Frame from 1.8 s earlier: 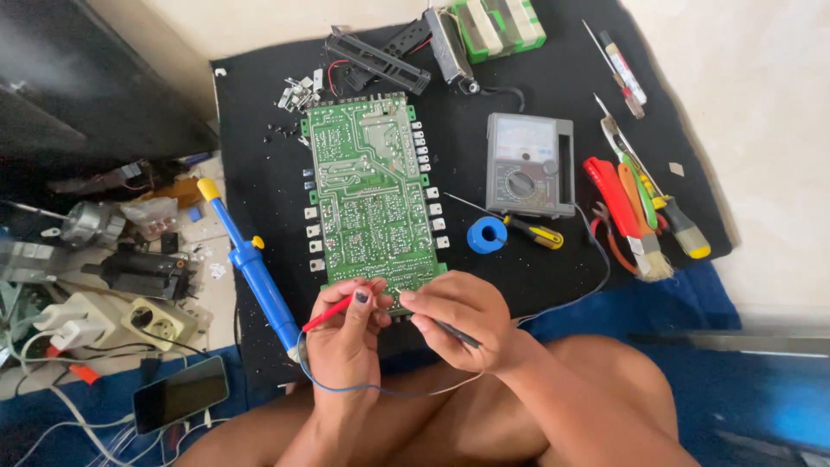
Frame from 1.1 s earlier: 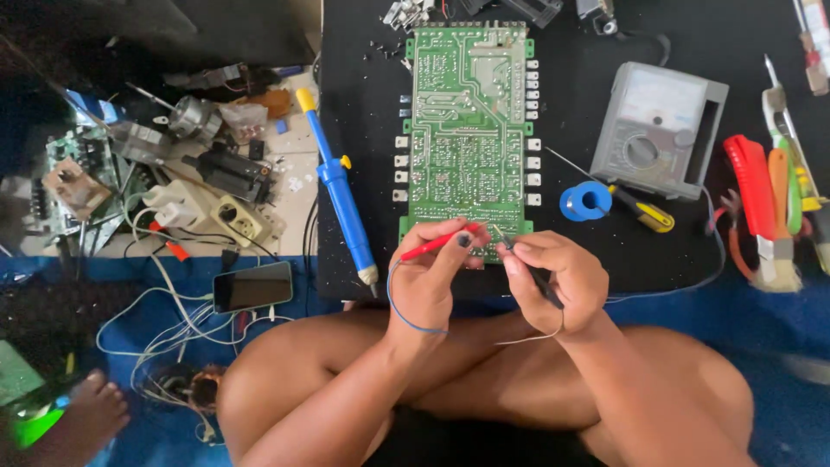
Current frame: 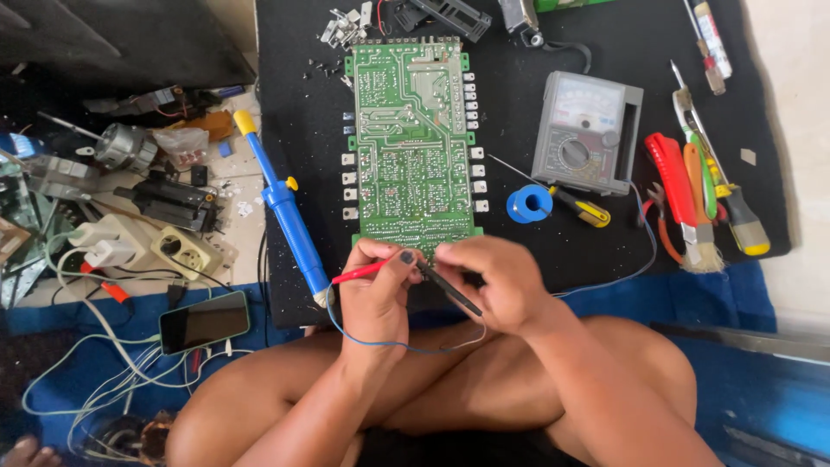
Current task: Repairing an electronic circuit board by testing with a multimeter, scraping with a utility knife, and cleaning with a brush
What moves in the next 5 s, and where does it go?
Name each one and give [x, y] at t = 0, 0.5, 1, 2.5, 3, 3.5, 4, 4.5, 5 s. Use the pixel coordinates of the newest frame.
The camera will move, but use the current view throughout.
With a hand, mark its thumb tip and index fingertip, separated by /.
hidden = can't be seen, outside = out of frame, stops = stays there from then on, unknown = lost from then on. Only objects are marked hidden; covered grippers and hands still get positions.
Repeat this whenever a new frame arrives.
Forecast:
red multimeter probe: [362, 271] [364, 270] [361, 269] [350, 251] [366, 247] [417, 268] [426, 273] stops
black multimeter probe: [449, 289] [448, 289] [451, 289] [545, 250] [525, 237] [518, 266] [520, 272] [514, 273] [513, 275]
left hand: [409, 253]/[388, 253] [410, 263]/[391, 256] [411, 253]/[392, 252] [375, 247]/[374, 230] [392, 244]/[390, 226] [431, 270]/[432, 252] [438, 274]/[440, 259] [440, 273]/[443, 262] [438, 281]/[444, 269]
right hand: [442, 264]/[443, 250] [610, 153]/[620, 149] [436, 267]/[423, 241] [524, 244]/[515, 229] [516, 234]/[503, 222] [498, 267]/[500, 256] [497, 271]/[495, 264] [487, 271]/[488, 267] [489, 277]/[487, 271]

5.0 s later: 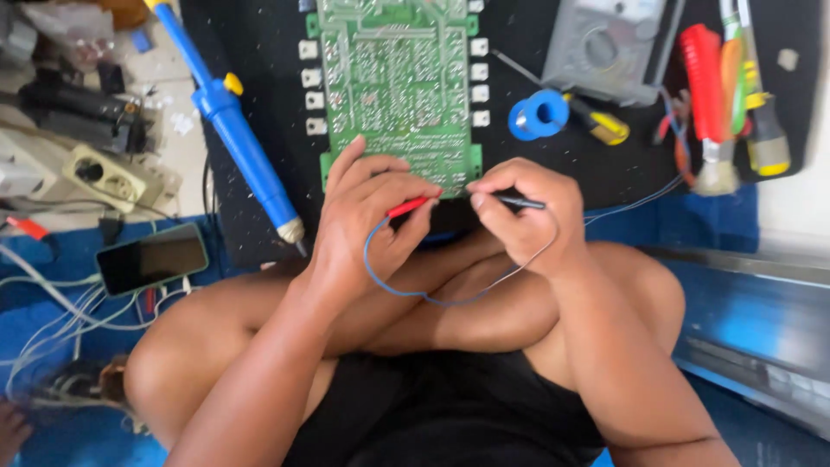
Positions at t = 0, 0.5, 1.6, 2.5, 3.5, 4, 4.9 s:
left hand: [423, 209]/[431, 195] [427, 206]/[436, 194] [436, 197]/[440, 189] stops

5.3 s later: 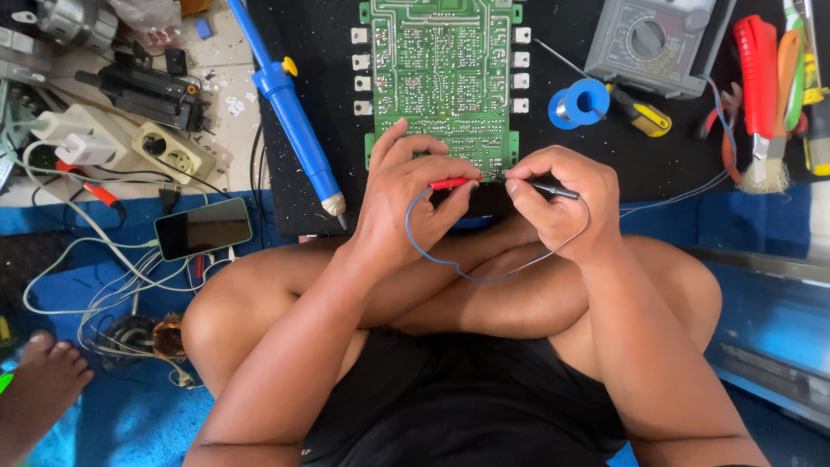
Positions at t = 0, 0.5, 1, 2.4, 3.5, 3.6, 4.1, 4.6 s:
right hand: [514, 179]/[519, 180] [514, 180]/[518, 182] [518, 183]/[521, 182] [516, 182]/[521, 180] [523, 178]/[525, 176] [530, 174]/[531, 172] [523, 179]/[523, 175] [517, 180]/[520, 184]

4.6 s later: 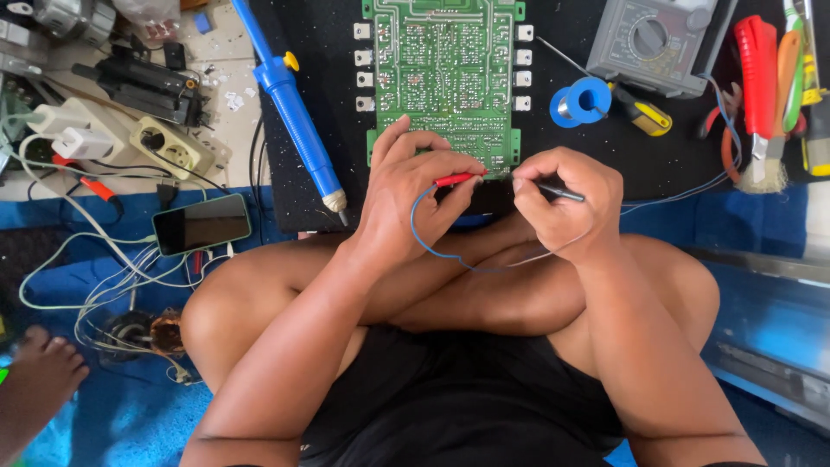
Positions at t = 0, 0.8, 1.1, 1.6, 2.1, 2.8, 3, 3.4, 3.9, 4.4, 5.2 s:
red multimeter probe: [455, 179] [455, 178] [457, 176] [407, 153] [398, 152] [364, 120] [359, 109] [367, 116] [377, 123] [378, 119] [371, 114]
black multimeter probe: [552, 189] [550, 163] [557, 160] [575, 162] [585, 159] [606, 142] [613, 147] [606, 141] [592, 131] [512, 113] [495, 111]
left hand: [475, 175]/[477, 168] [476, 176]/[477, 164] [477, 175]/[476, 164] [432, 151]/[430, 140] [424, 152]/[420, 139] [393, 121]/[380, 99] [385, 111]/[378, 88] [394, 121]/[390, 99] [403, 129]/[403, 110] [409, 113]/[408, 102] [398, 106]/[396, 92]
right hand: [521, 177]/[524, 180] [524, 154]/[525, 152] [530, 150]/[530, 148] [554, 149]/[551, 143] [560, 152]/[564, 144] [575, 140]/[586, 126] [582, 146]/[589, 132] [574, 135]/[586, 124] [564, 133]/[569, 114] [474, 94]/[476, 94] [468, 91]/[462, 93]

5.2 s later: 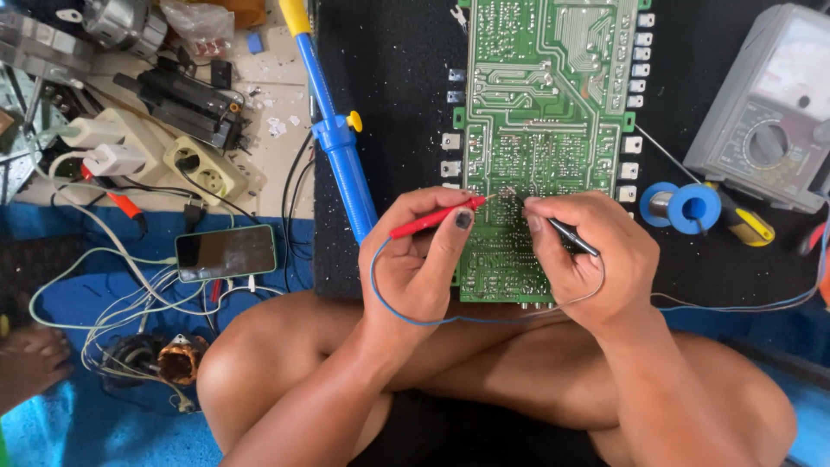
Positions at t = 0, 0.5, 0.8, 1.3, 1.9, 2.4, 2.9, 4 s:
black multimeter probe: [567, 233] [573, 243] [581, 239] [545, 216] [547, 213] [550, 212] [541, 212] [540, 223]
left hand: [464, 216]/[463, 199] [459, 216]/[461, 201] [453, 214]/[456, 199] [450, 218]/[452, 195] [449, 218]/[450, 195] [447, 217]/[446, 196] [447, 218]/[446, 196] [457, 213]/[456, 201]
right hand: [539, 206]/[533, 207] [541, 215]/[536, 219] [553, 221]/[551, 216] [510, 215]/[510, 200] [514, 213]/[511, 199] [519, 212]/[514, 199] [507, 214]/[507, 200] [507, 219]/[497, 211]

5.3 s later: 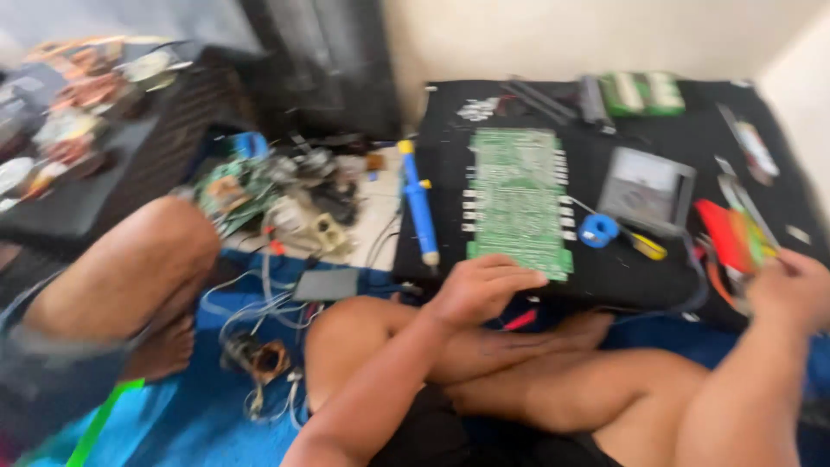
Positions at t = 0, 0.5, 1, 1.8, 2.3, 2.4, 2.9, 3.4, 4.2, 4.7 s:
green and white toothbrush: [755, 236] [724, 227] [744, 224] [614, 174] [602, 189] [601, 196] [558, 244] [535, 246] [516, 245] [516, 220]
blue desoldering pump with yellow cap: [418, 201] [418, 201] [418, 201] [431, 205] [438, 205] stops
left hand: [518, 285]/[541, 277] [458, 240]/[466, 230] [411, 198]/[408, 187] [437, 211]/[423, 196] [439, 204]/[424, 193] [438, 205]/[423, 194] [469, 235]/[466, 225] [488, 261]/[459, 220] [466, 255]/[463, 225] [467, 252]/[461, 226]

